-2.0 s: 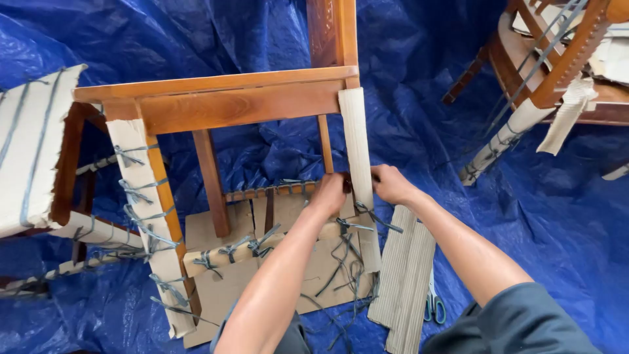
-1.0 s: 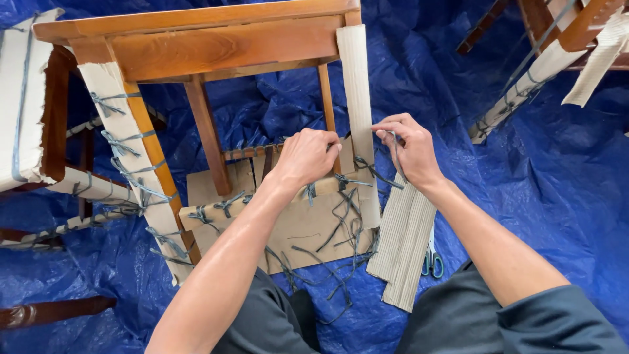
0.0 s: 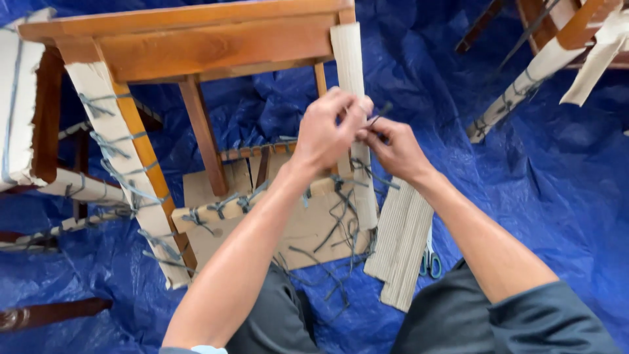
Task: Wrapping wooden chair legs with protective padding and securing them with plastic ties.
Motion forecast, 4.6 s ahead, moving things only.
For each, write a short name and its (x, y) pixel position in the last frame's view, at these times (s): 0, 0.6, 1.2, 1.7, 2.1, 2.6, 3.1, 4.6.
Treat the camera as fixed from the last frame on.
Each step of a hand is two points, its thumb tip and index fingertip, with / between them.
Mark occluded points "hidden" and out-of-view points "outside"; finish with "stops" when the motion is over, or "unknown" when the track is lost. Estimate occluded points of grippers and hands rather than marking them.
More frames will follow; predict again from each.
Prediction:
grey-blue plastic tie: (371, 122) (356, 136) (355, 133) (363, 139) (385, 124) (371, 126) (364, 120) (360, 135)
left hand: (365, 107)/(363, 106) (350, 130)/(347, 142) (326, 120)/(336, 124) (339, 127)/(337, 134) (370, 135)/(363, 139) (361, 130)/(357, 133) (357, 127)/(354, 132) (356, 130)/(362, 122)
right hand: (361, 129)/(359, 126) (361, 139)/(363, 133) (375, 141)/(379, 138) (382, 135)/(382, 138) (380, 126)/(382, 124) (367, 137)/(370, 135) (367, 129)/(368, 130) (365, 134)/(369, 130)

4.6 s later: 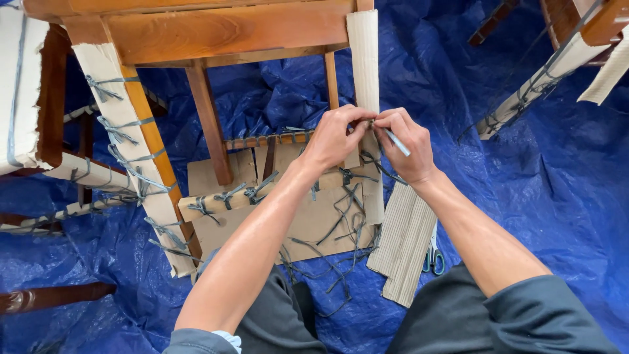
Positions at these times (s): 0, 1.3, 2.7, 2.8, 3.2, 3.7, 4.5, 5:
grey-blue plastic tie: (375, 125) (381, 142) stops
grey-blue plastic tie: hidden hidden (403, 242) (419, 233) (417, 137) (393, 113) (394, 96) (392, 96)
left hand: (367, 122)/(374, 114) (386, 188)/(380, 187) (395, 243)/(407, 240) (409, 229)/(414, 227) (374, 126)/(375, 123) (355, 105)/(357, 115) (335, 90)/(343, 94) (335, 97)/(338, 98)
right hand: (376, 127)/(381, 123) (440, 167)/(443, 161) (432, 159)/(424, 166) (429, 164)/(413, 174) (442, 142)/(437, 155) (399, 110)/(394, 110) (424, 117)/(412, 92) (412, 93)/(404, 92)

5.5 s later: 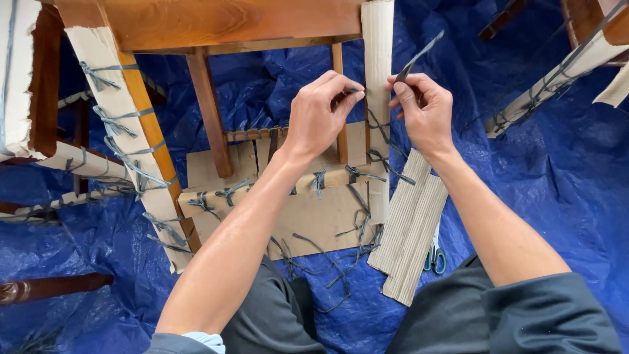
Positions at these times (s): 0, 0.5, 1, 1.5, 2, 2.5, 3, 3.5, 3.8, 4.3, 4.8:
grey-blue plastic tie: (398, 80) (379, 83) (382, 94) (381, 105) (378, 94) (374, 90) (372, 87) (377, 89) (378, 87) (389, 86) (381, 88)
left hand: (360, 94)/(357, 88) (389, 114)/(388, 108) (362, 68)/(375, 62) (378, 90)/(369, 97) (373, 82)/(375, 88) (360, 82)/(360, 83) (340, 74)/(342, 78) (336, 72)/(338, 76) (334, 70)/(336, 74) (389, 95)/(385, 77) (380, 84)/(370, 77)
right hand: (397, 84)/(390, 82) (388, 95)/(384, 83) (388, 87)/(380, 92) (390, 102)/(388, 94) (392, 97)/(387, 87) (388, 99)/(391, 99) (400, 100)/(404, 105) (415, 98)/(419, 105) (418, 98)/(422, 105) (406, 82)/(406, 86) (385, 90)/(388, 89)

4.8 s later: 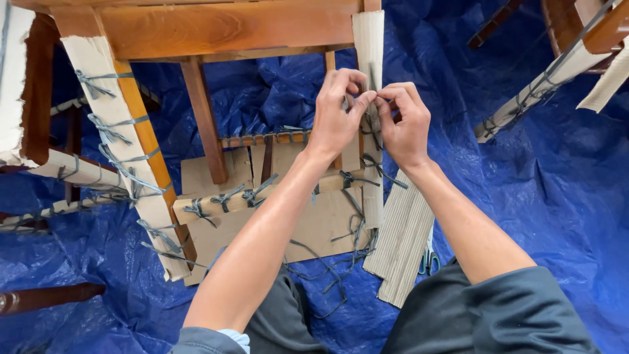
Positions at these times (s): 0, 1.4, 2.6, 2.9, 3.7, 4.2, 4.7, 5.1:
left hand: (372, 90)/(362, 83) (363, 96)/(366, 87) (359, 103)/(341, 103) (368, 102)/(363, 103) (372, 104)/(365, 101) (370, 102)/(358, 101) (367, 100)/(360, 94) (365, 100)/(358, 95)
right hand: (377, 95)/(380, 95) (379, 85)/(386, 90) (376, 97)/(378, 94) (378, 98)/(378, 96) (373, 98)/(372, 103) (369, 88)/(371, 92) (369, 84)/(368, 89) (385, 80)/(388, 88)

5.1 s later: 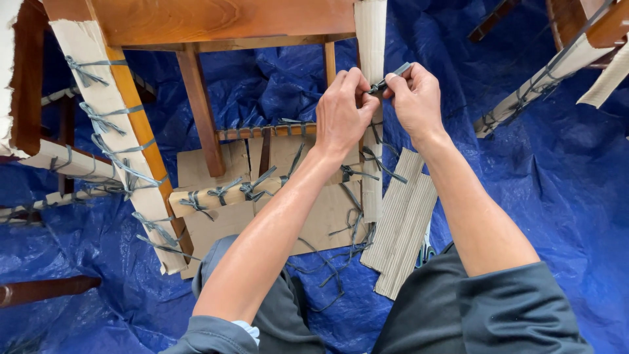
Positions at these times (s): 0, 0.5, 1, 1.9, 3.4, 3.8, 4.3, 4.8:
grey-blue plastic tie: (379, 86) (383, 89) (403, 96) stops
grey-blue plastic tie: hidden hidden hidden (372, 221) (389, 168) (383, 140) (387, 103) (378, 101)
left hand: (368, 95)/(361, 89) (357, 98)/(354, 87) (387, 127)/(388, 118) (392, 238)/(385, 220) (376, 171)/(376, 161) (350, 132)/(341, 129) (301, 78)/(291, 81) (339, 97)/(327, 97)
right hand: (388, 75)/(392, 83) (398, 72)/(402, 79) (470, 124)/(476, 129) (485, 167)/(489, 165) (403, 171)/(403, 170) (423, 149)/(419, 159) (476, 120)/(474, 145) (476, 125)/(491, 104)

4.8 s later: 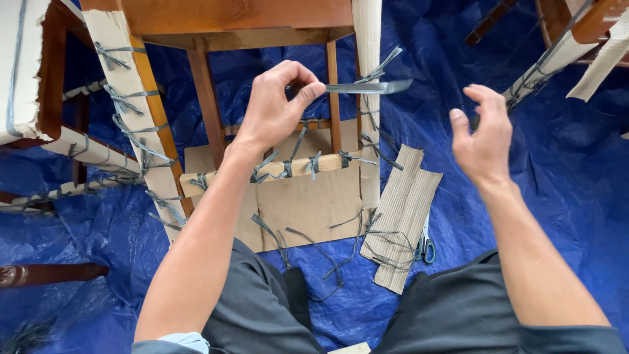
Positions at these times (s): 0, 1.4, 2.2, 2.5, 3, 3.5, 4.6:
grey-blue plastic tie: (359, 88) (438, 89) (352, 61) (387, 55) (392, 62) (373, 42) (373, 62)
left hand: (321, 85)/(311, 86) (324, 81)/(326, 80) (335, 57)/(341, 58) (323, 55)/(329, 52) (349, 49)/(349, 49) (382, 54)/(379, 47) (367, 52)/(365, 61)
right hand: (454, 114)/(468, 93) (448, 91)/(439, 94) (393, 58)/(392, 60) (425, 53)/(414, 50) (391, 68)/(383, 61) (379, 47)/(378, 40) (380, 60)/(379, 54)

